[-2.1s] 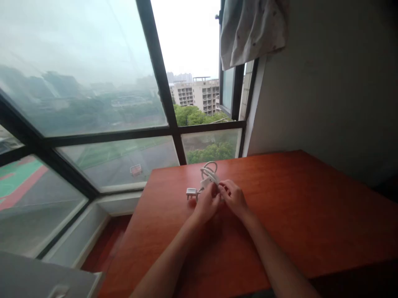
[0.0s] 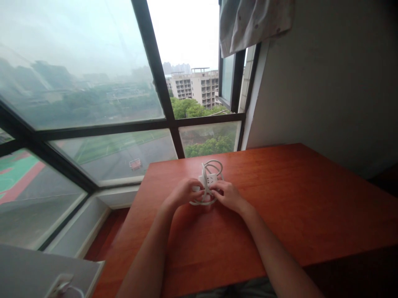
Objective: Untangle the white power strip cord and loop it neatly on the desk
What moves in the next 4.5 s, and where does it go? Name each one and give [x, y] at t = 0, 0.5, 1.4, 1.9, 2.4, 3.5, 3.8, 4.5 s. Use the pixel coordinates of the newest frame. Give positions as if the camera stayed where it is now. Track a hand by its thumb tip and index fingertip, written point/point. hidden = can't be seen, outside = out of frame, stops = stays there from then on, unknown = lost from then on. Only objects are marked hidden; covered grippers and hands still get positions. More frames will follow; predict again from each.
left hand: [201, 193]/[204, 193] [207, 183]/[208, 181] [210, 182]/[208, 181] [206, 182]/[209, 180] [205, 176]/[206, 180] [202, 171]/[205, 175] [205, 174]/[206, 174] [201, 172]/[206, 169]
right hand: [213, 192]/[209, 191] [217, 194]/[209, 190] [226, 181]/[223, 180] [235, 171]/[232, 169] [245, 166]/[240, 165] [246, 167]/[240, 167] [244, 171]/[240, 173] [235, 180]/[228, 173]

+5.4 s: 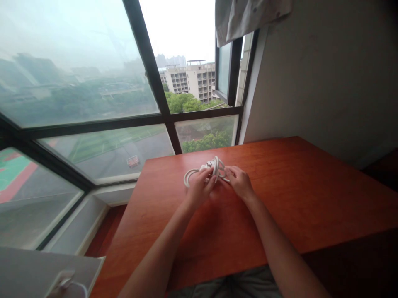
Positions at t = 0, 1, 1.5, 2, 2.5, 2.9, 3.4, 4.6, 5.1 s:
white power strip with cord: [211, 171] [212, 174] [213, 177] [212, 178] [210, 180] [206, 181] [210, 178] [207, 173] [205, 177]
left hand: [216, 178]/[218, 169] [218, 182]/[212, 162] [215, 180]/[215, 178] [212, 178]/[211, 174] [214, 189]/[216, 180] [218, 184]/[216, 190] [214, 181]/[212, 188] [177, 171]/[180, 177] [183, 174]/[182, 182]
right hand: [226, 170]/[222, 172] [225, 173]/[222, 172] [224, 174]/[223, 172] [224, 174]/[223, 173] [221, 178]/[219, 175] [218, 180]/[216, 178] [226, 172]/[223, 173] [233, 170]/[233, 169] [220, 180]/[214, 173]

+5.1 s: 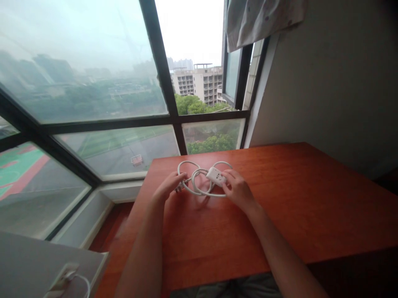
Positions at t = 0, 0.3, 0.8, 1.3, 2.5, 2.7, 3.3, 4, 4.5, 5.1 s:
white power strip with cord: [210, 178] [210, 180] [212, 178] [212, 177] [200, 177] [201, 179] [203, 183] [207, 189] [209, 189] [215, 188]
left hand: [189, 174]/[188, 183] [189, 181]/[189, 185] [185, 171]/[182, 170] [196, 172]/[199, 168] [184, 174]/[180, 162] [185, 176]/[186, 166] [189, 180]/[192, 171] [200, 176]/[202, 172] [205, 180]/[204, 173] [216, 179]/[216, 175]
right hand: [225, 182]/[219, 175] [221, 188]/[222, 174] [223, 180]/[226, 167] [226, 178]/[227, 164] [222, 178]/[222, 181] [224, 177]/[223, 179] [223, 184]/[221, 185] [211, 192]/[205, 178] [221, 183]/[215, 172] [217, 183]/[214, 173]

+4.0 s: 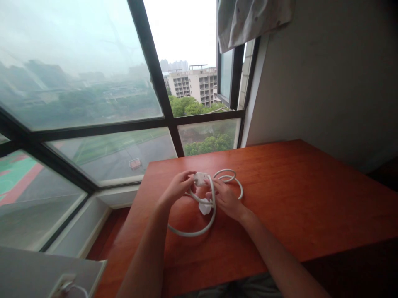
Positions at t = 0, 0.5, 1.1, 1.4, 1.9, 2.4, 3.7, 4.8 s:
white power strip with cord: [205, 190] [206, 191] [213, 190] [214, 190] [208, 184] [217, 186] [219, 188] [216, 192]
left hand: [197, 178]/[199, 173] [201, 182]/[201, 175] [213, 181]/[213, 176] [219, 189]/[211, 190] [188, 172]/[187, 177] [176, 169]/[179, 174] [180, 164]/[182, 167] [178, 162]/[179, 164]
right hand: [208, 194]/[203, 180] [218, 184]/[212, 174] [214, 184]/[212, 174] [215, 185]/[209, 187] [237, 172]/[232, 178] [282, 168]/[279, 169] [269, 176]/[271, 172] [209, 181]/[207, 165]

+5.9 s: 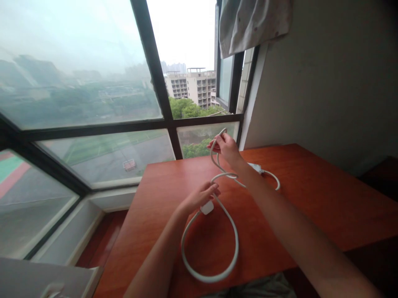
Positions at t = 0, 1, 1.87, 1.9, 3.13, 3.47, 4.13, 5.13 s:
white power strip with cord: [224, 186] [220, 187] [227, 184] [227, 184] [236, 185] [236, 186] [222, 191] [218, 189]
left hand: [218, 187]/[219, 190] [194, 177]/[193, 178] [200, 176]/[199, 177] [201, 176]/[200, 177] [215, 185]/[220, 176] [215, 183]/[220, 176] [206, 176]/[209, 172] [193, 173]/[197, 168]
right hand: [216, 135]/[215, 139] [248, 152]/[246, 151] [269, 149]/[268, 144] [270, 149]/[270, 145] [294, 171]/[293, 166] unknown

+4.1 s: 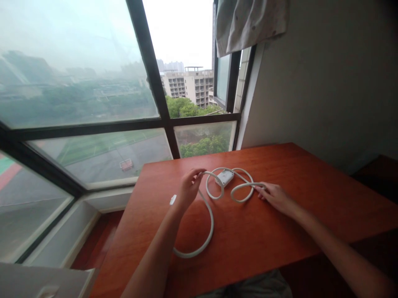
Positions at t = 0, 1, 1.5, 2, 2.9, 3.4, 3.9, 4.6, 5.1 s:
white power strip with cord: [219, 190] [215, 188] [214, 190] [213, 187] [211, 184] [211, 186] [212, 185] [213, 185] [213, 182]
left hand: [204, 175]/[206, 171] [190, 172]/[194, 168] [189, 172]/[192, 170] [189, 172]/[191, 171] [190, 172]/[193, 172] [191, 172]/[193, 172] [192, 172]/[193, 172] [175, 197]/[167, 195] [174, 191]/[172, 194]
right hand: [258, 187]/[255, 190] [261, 159]/[262, 166] [254, 172]/[249, 168] [222, 201]/[219, 182] [230, 160]/[222, 162] [237, 169]/[236, 164] [238, 180]/[239, 177] [198, 197]/[202, 199] [228, 167]/[227, 167]

